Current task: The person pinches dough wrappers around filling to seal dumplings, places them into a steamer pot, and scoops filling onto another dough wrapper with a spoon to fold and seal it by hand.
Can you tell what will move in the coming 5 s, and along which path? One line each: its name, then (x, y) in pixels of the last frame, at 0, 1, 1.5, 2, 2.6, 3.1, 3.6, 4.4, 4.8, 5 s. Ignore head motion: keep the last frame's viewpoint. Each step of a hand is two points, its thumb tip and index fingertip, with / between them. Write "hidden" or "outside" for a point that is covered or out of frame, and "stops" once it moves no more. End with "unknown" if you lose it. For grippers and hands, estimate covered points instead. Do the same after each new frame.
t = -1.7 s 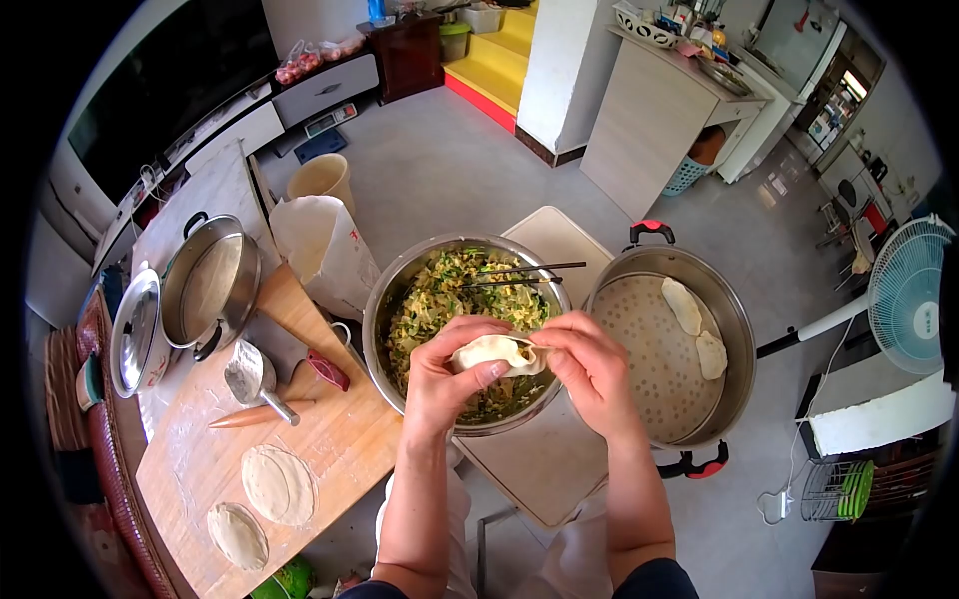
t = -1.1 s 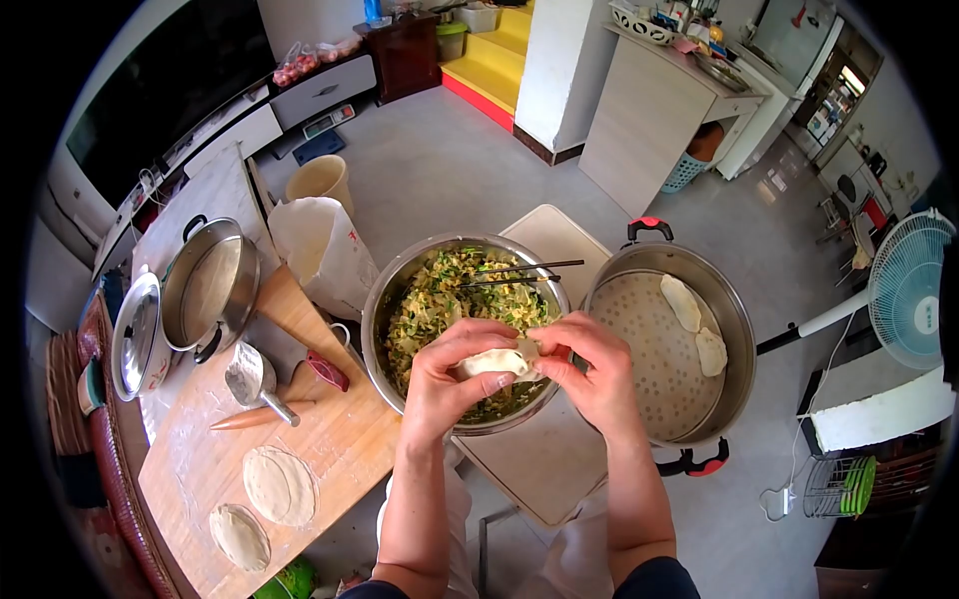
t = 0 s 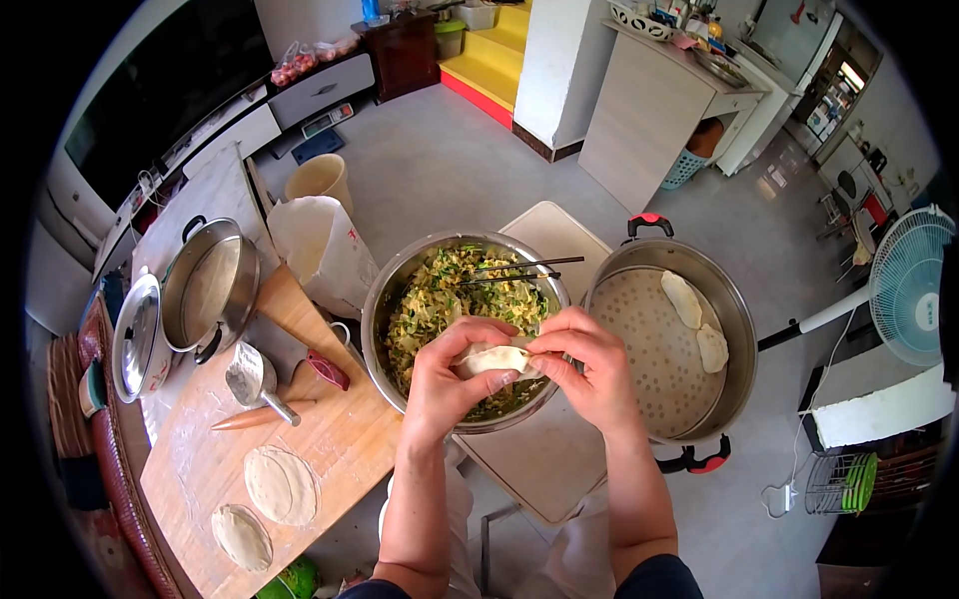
filled dumpling: (499, 359) (498, 357) (504, 359) (514, 358) (510, 351) (518, 357) (523, 365) (495, 336) stops
left hand: (517, 376)/(506, 342) (521, 377)/(500, 330) (527, 386)/(502, 326) (525, 370)/(512, 314) (539, 370)/(517, 324) (544, 377)/(529, 332) (538, 373)/(530, 332) (518, 355)/(477, 299) (525, 356)/(479, 307) (523, 351)/(477, 310)
right hand: (534, 362)/(535, 346) (526, 354)/(532, 338) (526, 353)/(522, 329) (538, 340)/(537, 332) (518, 358)/(522, 328) (528, 347)/(529, 331) (545, 333)/(535, 306) (541, 334)/(548, 321) stops

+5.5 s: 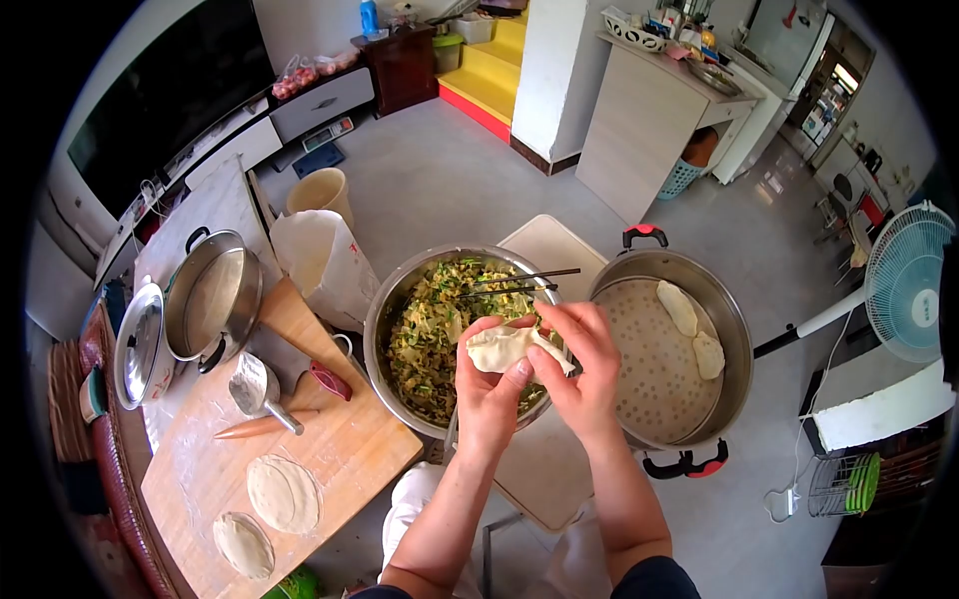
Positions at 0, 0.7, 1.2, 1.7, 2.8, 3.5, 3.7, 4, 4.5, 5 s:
filled dumpling: (509, 349) (524, 358) (529, 353) (500, 346) (532, 336) (510, 343) (509, 342) (519, 340) (512, 366) (525, 357)
left hand: (531, 363)/(497, 318) (538, 369)/(531, 326) (515, 349)/(503, 310) (496, 353)/(470, 314) (532, 362)/(499, 312) (507, 351)/(487, 320) (498, 347)/(475, 314) (523, 359)/(488, 316) (525, 379)/(476, 348) (543, 377)/(494, 337)
right hand: (536, 335)/(540, 321) (541, 351)/(538, 333) (589, 317)/(586, 295) (541, 348)/(547, 336) (544, 356)/(555, 316) (533, 352)/(537, 321) (550, 361)/(554, 315) (545, 355)/(557, 318) (553, 378)/(570, 347) (558, 371)/(575, 346)

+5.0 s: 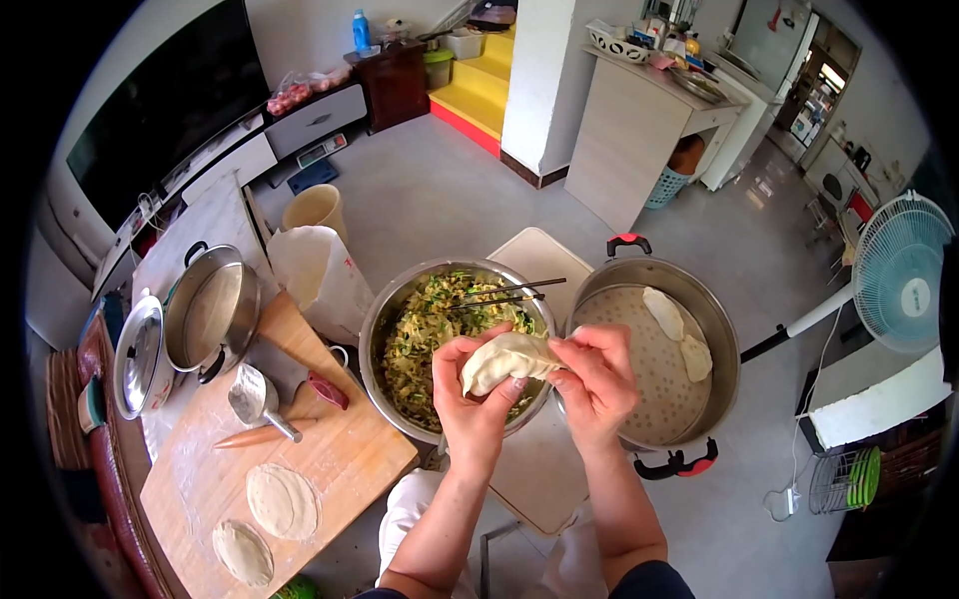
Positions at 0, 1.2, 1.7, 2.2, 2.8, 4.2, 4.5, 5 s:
filled dumpling: (509, 359) (617, 403) (624, 300) (621, 300) (629, 312) stops
round dough wrapper: (282, 502) (282, 502) (282, 502) (282, 502) (282, 502) (281, 500) (268, 513) (328, 481)
left hand: (527, 378)/(480, 341) (570, 427)/(559, 350) (483, 359)/(460, 312) (477, 358)/(456, 312) (322, 381)/(305, 351) (257, 487)/(251, 479) (252, 505)/(249, 498) (262, 477)/(279, 451)
right hand: (540, 371)/(554, 347) (610, 399)/(598, 383) (620, 305)/(627, 286) (627, 300)/(632, 284) (624, 295)/(625, 271) (391, 531)/(374, 516) (297, 520)/(297, 514) (330, 474)/(319, 445)

